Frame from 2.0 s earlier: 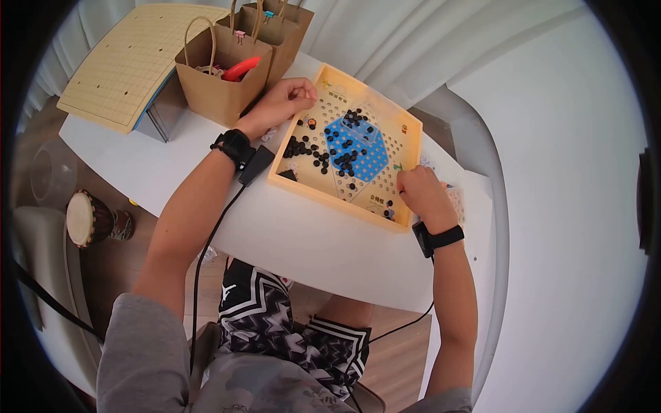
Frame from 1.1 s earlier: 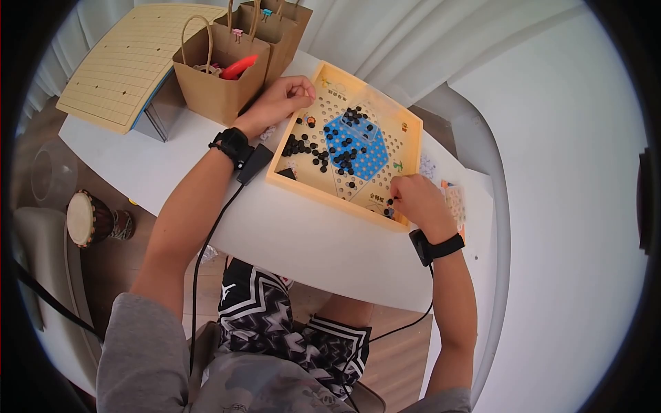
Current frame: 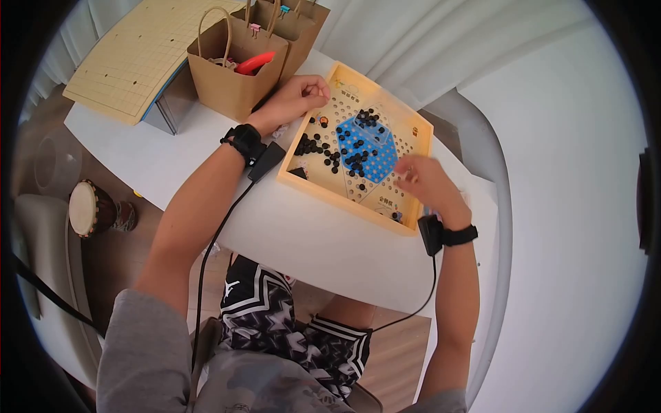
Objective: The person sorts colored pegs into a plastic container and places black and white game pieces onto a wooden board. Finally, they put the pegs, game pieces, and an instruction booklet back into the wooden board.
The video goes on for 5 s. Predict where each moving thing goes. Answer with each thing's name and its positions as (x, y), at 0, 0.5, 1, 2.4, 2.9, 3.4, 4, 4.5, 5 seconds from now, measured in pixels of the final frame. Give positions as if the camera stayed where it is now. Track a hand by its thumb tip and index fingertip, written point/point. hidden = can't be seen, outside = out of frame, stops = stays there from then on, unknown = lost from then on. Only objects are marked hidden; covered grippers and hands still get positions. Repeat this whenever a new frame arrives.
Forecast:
black game piece: (395, 216) (391, 210) (387, 203) hidden hidden hidden hidden hidden hidden
left hand: (327, 102)/(325, 103) (328, 102)/(326, 102) (327, 101)/(325, 101) (326, 103)/(324, 102) (327, 105)/(327, 104) (329, 141)/(342, 135) (326, 152)/(331, 150) (391, 133)/(396, 129) (334, 166)/(345, 155)
right hand: (399, 180)/(400, 168) (389, 218)/(388, 212) (389, 210)/(388, 204) (393, 126)/(393, 119) (442, 177)/(437, 175) (443, 186)/(440, 185) (437, 186)/(434, 183) stops

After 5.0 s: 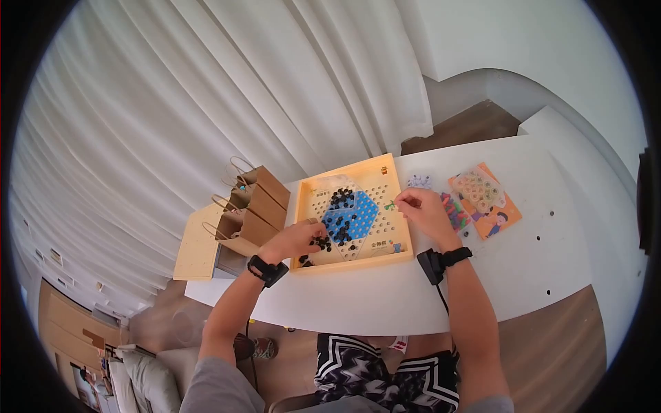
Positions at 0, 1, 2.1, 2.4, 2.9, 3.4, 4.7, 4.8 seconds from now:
left hand: (319, 248)/(322, 237) (325, 217)/(327, 212) (334, 245)/(337, 240) (337, 242)/(340, 238) (338, 237)/(338, 231) (334, 241)/(337, 235) (339, 235)/(342, 230) (338, 235)/(341, 230)

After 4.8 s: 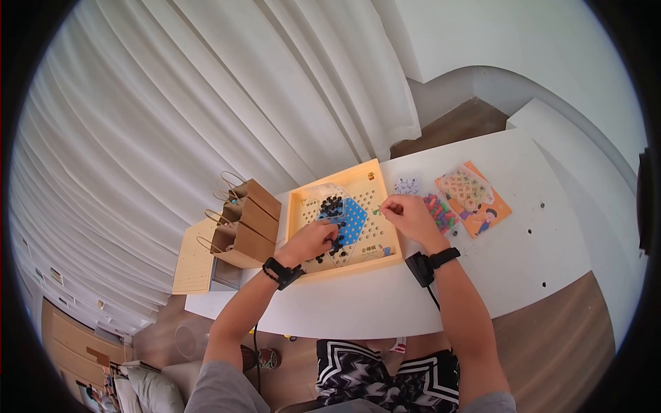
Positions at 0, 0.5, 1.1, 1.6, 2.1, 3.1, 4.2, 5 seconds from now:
left hand: (329, 242)/(331, 237) (323, 219)/(326, 213) (332, 238)/(339, 228) (336, 240)/(340, 232) (336, 242)/(339, 236) (329, 209)/(331, 204) (339, 247)/(344, 240) (302, 213)/(305, 207)

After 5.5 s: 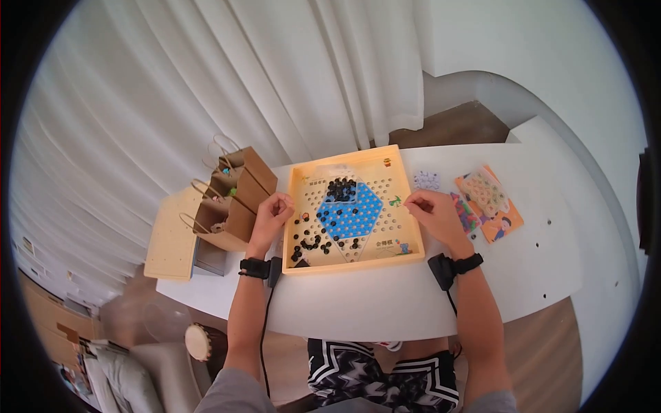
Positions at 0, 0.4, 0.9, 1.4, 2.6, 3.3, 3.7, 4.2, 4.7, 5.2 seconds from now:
black game piece: (354, 246) (354, 246) (352, 243) (350, 222) hidden hidden hidden hidden hidden hidden
right hand: (408, 206)/(409, 206) (399, 213)/(397, 210) (348, 249)/(344, 241) (347, 228)/(345, 224) (326, 222)/(323, 216) (334, 232)/(331, 225) (334, 207)/(333, 202) (339, 230)/(335, 225) (330, 242)/(322, 234) (332, 245)/(330, 240)

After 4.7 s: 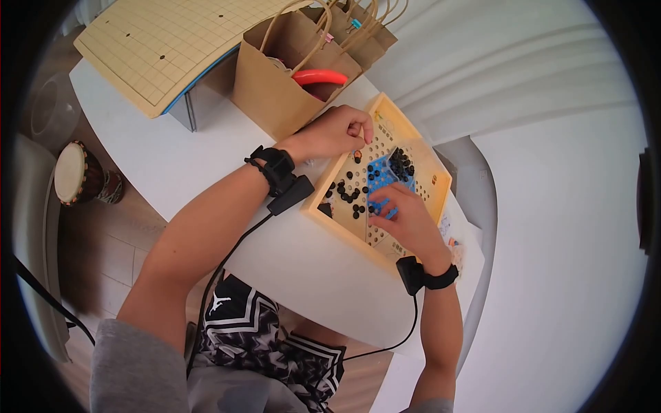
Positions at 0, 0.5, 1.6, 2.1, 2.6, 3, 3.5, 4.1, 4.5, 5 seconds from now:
black game piece: (362, 210) (362, 210) (362, 210) (422, 170) hidden hidden hidden hidden hidden hidden
right hand: (375, 216)/(375, 201) (372, 219)/(372, 210) (361, 214)/(363, 205) (417, 176)/(418, 167) (349, 200)/(351, 188) (357, 199)/(357, 192) (416, 178)/(417, 162) (346, 194)/(348, 185) (407, 179)/(409, 166) (354, 209)/(358, 198)

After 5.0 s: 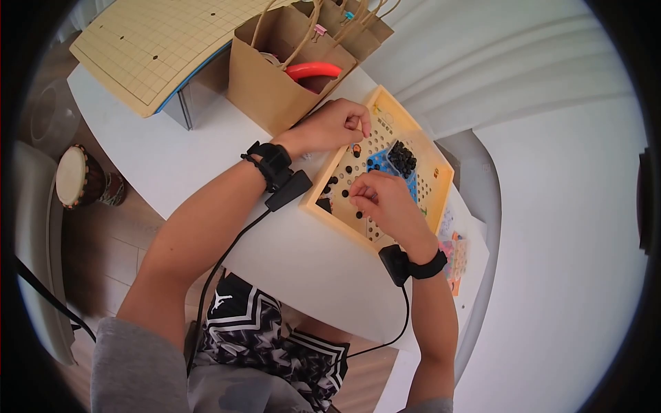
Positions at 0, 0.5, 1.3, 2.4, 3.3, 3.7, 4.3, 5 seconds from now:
left hand: (360, 139)/(361, 137) (358, 138)/(360, 137) (360, 138)/(362, 137) (359, 138)/(361, 137) (359, 139)/(361, 137) (358, 139)/(360, 138) (356, 139)/(358, 139) (328, 187)/(347, 182)
right hand: (353, 203)/(357, 193) (365, 190)/(365, 182) (360, 215)/(362, 205) (409, 165)/(408, 157) (376, 180)/(378, 170) (405, 173)/(403, 163) (454, 226)/(452, 223) (452, 236)/(451, 236)

